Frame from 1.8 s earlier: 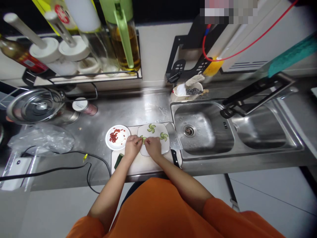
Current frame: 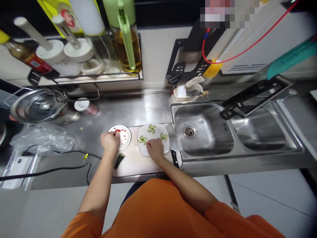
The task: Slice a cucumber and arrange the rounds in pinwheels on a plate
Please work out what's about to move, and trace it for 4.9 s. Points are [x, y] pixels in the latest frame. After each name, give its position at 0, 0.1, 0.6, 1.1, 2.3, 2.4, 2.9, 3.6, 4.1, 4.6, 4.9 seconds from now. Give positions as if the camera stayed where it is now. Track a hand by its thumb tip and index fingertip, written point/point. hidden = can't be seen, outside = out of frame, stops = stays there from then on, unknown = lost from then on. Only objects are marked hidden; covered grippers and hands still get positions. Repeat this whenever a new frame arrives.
left hand: [117, 133]/[115, 133] [117, 133]/[116, 133] [148, 133]/[149, 134] [150, 131]/[151, 131] [150, 128]/[151, 130] [149, 128]/[150, 130] [150, 129]/[151, 130] [150, 130]/[151, 129] [149, 130]/[151, 129] [116, 134]/[116, 132] [118, 132]/[117, 131]
right hand: [148, 144]/[147, 146] [149, 143]/[147, 146] [152, 134]/[151, 133] [155, 130]/[154, 131] [155, 128]/[154, 129] [155, 128]/[154, 129] [155, 128]/[153, 129] [156, 128]/[155, 129] [157, 129]/[156, 130] [157, 136]/[155, 138] [156, 138]/[154, 139]

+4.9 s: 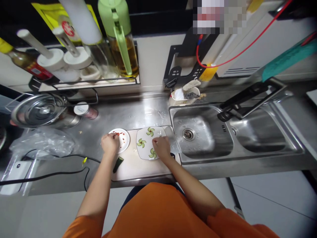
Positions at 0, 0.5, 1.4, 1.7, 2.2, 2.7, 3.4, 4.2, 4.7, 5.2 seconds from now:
left hand: [116, 135]/[116, 134] [130, 140]/[132, 139] [157, 144]/[159, 143] [160, 141]/[161, 140] [161, 141]/[163, 140] [161, 140]/[162, 141] [161, 141]/[162, 140] [161, 141]/[162, 140] [161, 141]/[161, 140] [125, 139]/[125, 139]
right hand: [154, 141]/[152, 142] [152, 143]/[150, 143] [162, 144]/[160, 144] [165, 142]/[164, 142] [164, 141]/[164, 142] [163, 141]/[163, 141] [164, 141]/[164, 142] [165, 141]/[164, 141] [166, 141]/[165, 141] [165, 145]/[163, 146]

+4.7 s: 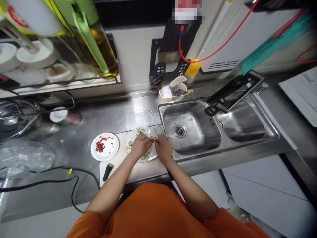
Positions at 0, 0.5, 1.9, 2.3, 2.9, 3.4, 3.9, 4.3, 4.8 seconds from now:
left hand: [151, 141]/[152, 140] [113, 144]/[114, 143] [143, 157]/[144, 157] [144, 156]/[145, 156] [144, 156]/[145, 156] [143, 156]/[144, 156] [143, 156]/[144, 156] [142, 156]/[143, 156] [137, 156]/[138, 156]
right hand: [156, 141]/[156, 141] [156, 145]/[154, 146] [147, 154]/[146, 155] [147, 154]/[147, 156] [147, 155]/[147, 156] [147, 155]/[147, 156] [151, 152]/[150, 154] [148, 151]/[148, 153] [149, 150]/[149, 152]

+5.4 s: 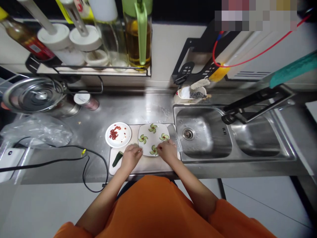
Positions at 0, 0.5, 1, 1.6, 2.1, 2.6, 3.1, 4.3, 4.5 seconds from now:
left hand: [142, 150]/[142, 150] [142, 150]/[142, 150] [138, 151]/[138, 151] [138, 152]/[138, 153] [138, 153]/[140, 152] [139, 153]/[138, 145] stops
right hand: [160, 147]/[158, 149] [158, 147]/[158, 149] [133, 130]/[131, 132] [125, 137]/[126, 133] [169, 144]/[166, 145] [171, 154]/[170, 149] [169, 152]/[169, 146] [168, 149]/[165, 147] [167, 148]/[165, 146]

